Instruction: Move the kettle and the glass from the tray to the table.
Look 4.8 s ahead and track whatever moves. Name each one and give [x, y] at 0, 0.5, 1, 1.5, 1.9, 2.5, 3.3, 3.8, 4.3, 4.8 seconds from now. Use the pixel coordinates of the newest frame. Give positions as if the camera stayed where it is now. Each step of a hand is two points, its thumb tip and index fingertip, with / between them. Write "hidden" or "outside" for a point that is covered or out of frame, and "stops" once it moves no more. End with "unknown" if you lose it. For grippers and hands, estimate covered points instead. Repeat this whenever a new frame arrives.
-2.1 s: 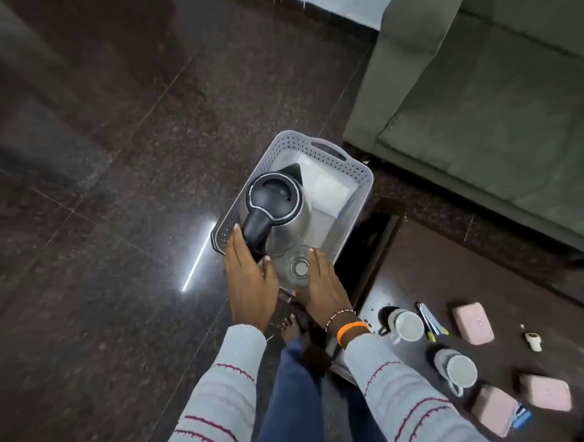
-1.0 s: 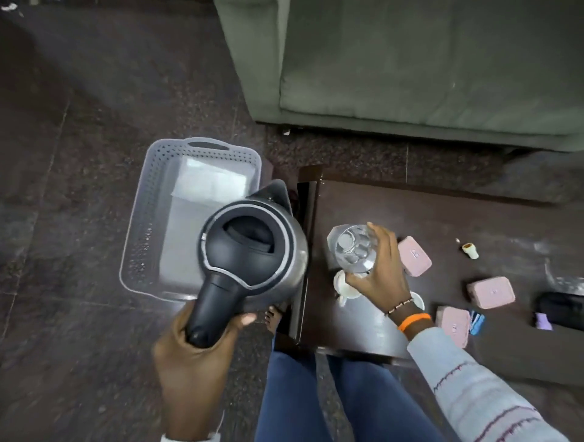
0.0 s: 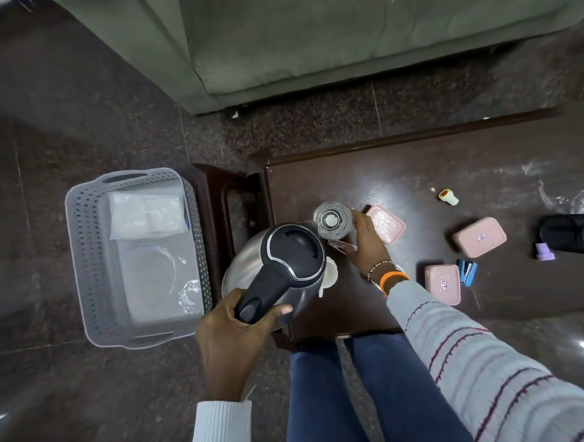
steel electric kettle: [276, 272] [297, 278] [298, 279] [303, 278] [304, 281] [306, 282] [308, 286] stops
left hand: [290, 306]/[262, 312] [313, 299]/[281, 306] [311, 297]/[277, 312] [317, 290]/[281, 305] [318, 288]/[283, 307] [319, 286]/[281, 309] [323, 283]/[302, 298] [324, 286]/[300, 302] [325, 285]/[299, 304] [325, 284]/[297, 306]
right hand: [337, 244]/[350, 210] [353, 247]/[351, 210] [356, 248]/[352, 209] [357, 246]/[353, 210] stops

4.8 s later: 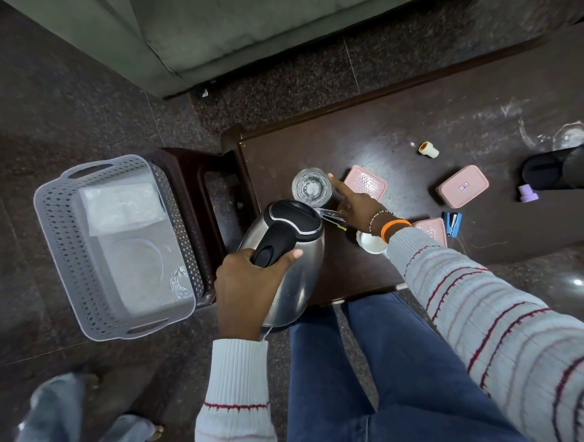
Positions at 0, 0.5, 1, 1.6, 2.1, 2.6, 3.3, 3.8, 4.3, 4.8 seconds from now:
left hand: [300, 248]/[276, 273] [306, 247]/[284, 267] [306, 246]/[276, 275] [307, 247]/[277, 274] [307, 246]/[278, 272] [307, 246]/[279, 273] [308, 244]/[280, 275] [309, 244]/[279, 276] [305, 257]/[271, 283] [287, 294]/[261, 301]

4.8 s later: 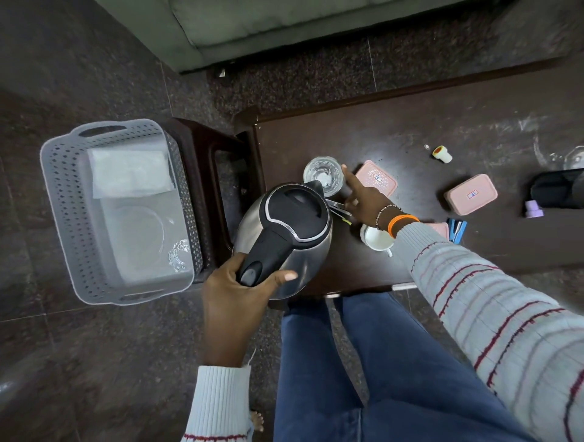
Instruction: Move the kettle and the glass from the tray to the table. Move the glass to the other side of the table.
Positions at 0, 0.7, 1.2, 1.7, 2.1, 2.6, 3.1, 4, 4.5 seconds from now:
steel electric kettle: [285, 237] [145, 239] [61, 242] [98, 233] [95, 243] stops
clear drinking glass: [323, 176] [323, 176] [323, 176] [323, 176] [323, 176] [315, 177] [335, 147] [422, 155] [427, 154]
left hand: [293, 271]/[266, 276] [95, 332]/[73, 353] [4, 307]/outside [60, 295]/[54, 288] [76, 297]/[66, 298] [278, 243]/[279, 233] [337, 218]/[343, 211] [394, 211]/[398, 204] [333, 208]/[338, 196]
right hand: [350, 205]/[343, 166] [229, 222]/[216, 215] [187, 241]/[174, 215] [190, 240]/[175, 213] [191, 239]/[174, 216] [311, 198]/[316, 152] [340, 173]/[347, 125] [415, 177]/[443, 137] [355, 188]/[351, 169]

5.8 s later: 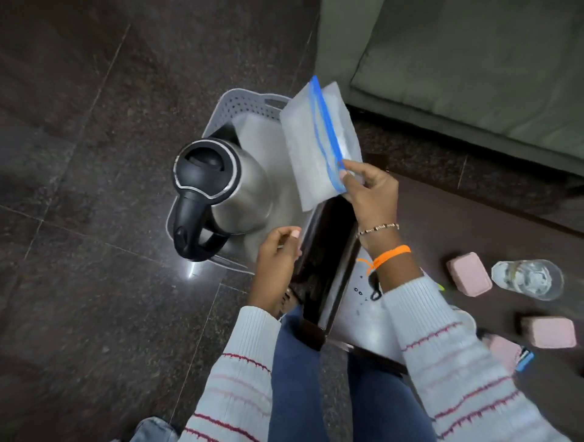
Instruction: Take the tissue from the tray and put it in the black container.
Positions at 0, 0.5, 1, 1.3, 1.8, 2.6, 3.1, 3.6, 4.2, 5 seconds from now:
clear pouch with blue zip: [319, 144] [448, 272] [524, 325] [553, 335] [565, 353] outside outside outside outside [580, 392]
left hand: [294, 229]/[302, 229] [440, 309]/[431, 285] [570, 326]/[545, 318] [558, 339]/[558, 326] [580, 353]/outside [546, 345]/[573, 350] [571, 354]/outside [574, 354]/[572, 347] [577, 363]/outside [580, 372]/outside
right hand: [341, 173]/[337, 162] [484, 318]/[485, 307] [573, 365]/[574, 352] outside [569, 365]/[580, 353] outside outside/[582, 404] [543, 372]/[529, 355] [512, 363]/[498, 346] outside

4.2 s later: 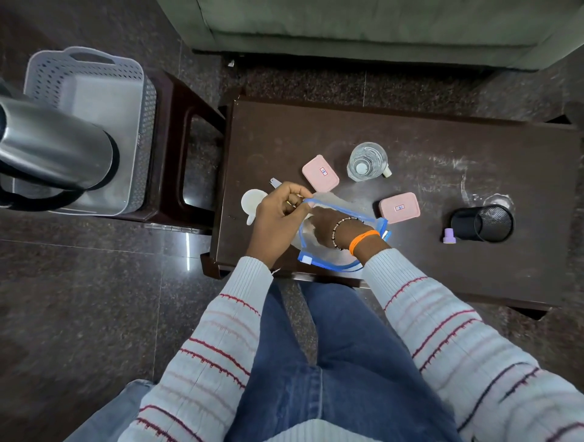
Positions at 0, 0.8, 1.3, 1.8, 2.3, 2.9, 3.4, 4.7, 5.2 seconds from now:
clear pouch with blue zip: [338, 230] [317, 224] [320, 219] [342, 183] [360, 187] [393, 196] [405, 227] [376, 259] [405, 288]
white tissue: hidden [348, 165] [376, 174] [380, 230] [400, 231] [458, 218] [506, 224] [493, 225] [493, 225]
left hand: [310, 203]/[313, 197] [305, 207]/[321, 168] [302, 210]/[320, 218] [346, 192]/[355, 199] [395, 186]/[371, 208] [434, 203]/[405, 217] [436, 240]/[412, 235] [371, 242]/[380, 217] [365, 253]/[363, 253]
right hand: [315, 230]/[314, 222] [378, 175]/[349, 190] [388, 194]/[385, 177] [388, 210]/[389, 212] [396, 218]/[394, 202] [463, 228]/[470, 215] [524, 232]/[526, 228] [418, 272]/[434, 241] [451, 276]/[452, 273]

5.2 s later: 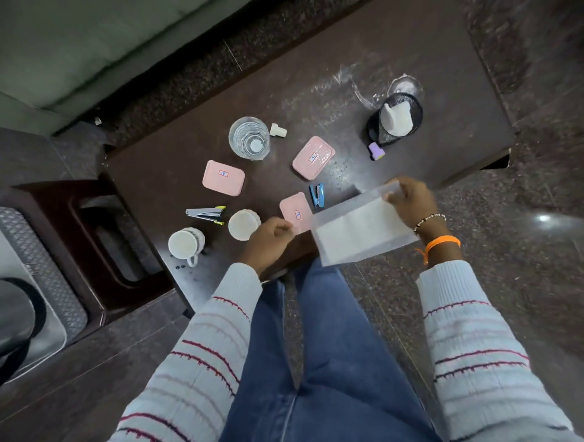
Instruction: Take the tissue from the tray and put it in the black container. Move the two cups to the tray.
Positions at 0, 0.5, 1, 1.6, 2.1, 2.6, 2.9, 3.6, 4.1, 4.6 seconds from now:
clear pouch with blue zip: [363, 226] [349, 192] [343, 203] stops
white tissue: [397, 118] [397, 118] [392, 114] [264, 93] [286, 121] [284, 117] stops
black mesh container: [395, 118] [395, 118] [392, 115] [266, 93] [288, 121] stops
white cup: [186, 244] [186, 244] [186, 244] [186, 244] [186, 244] [186, 244] [186, 244] [189, 241] [180, 261] [30, 339]
white cup: [244, 225] [244, 225] [244, 225] [244, 225] [244, 225] [244, 225] [244, 225] [249, 222] [209, 241] [59, 279]
left hand: [293, 230]/[293, 230] [318, 209]/[323, 209] [308, 194]/[313, 192] [258, 169]/[241, 169] [259, 167]/[239, 158] [258, 177]/[250, 169] [251, 231]/[254, 223] [201, 264]/[198, 257] [181, 276]/[189, 273] [45, 358]/[45, 359]
right hand: [386, 194]/[386, 190] [364, 143]/[363, 134] [401, 129]/[403, 133] [282, 98]/[279, 108] [305, 123]/[308, 124] [302, 125]/[302, 123] [286, 168]/[281, 166] [253, 239]/[256, 243] [217, 248]/[209, 262] [64, 295]/[73, 309]

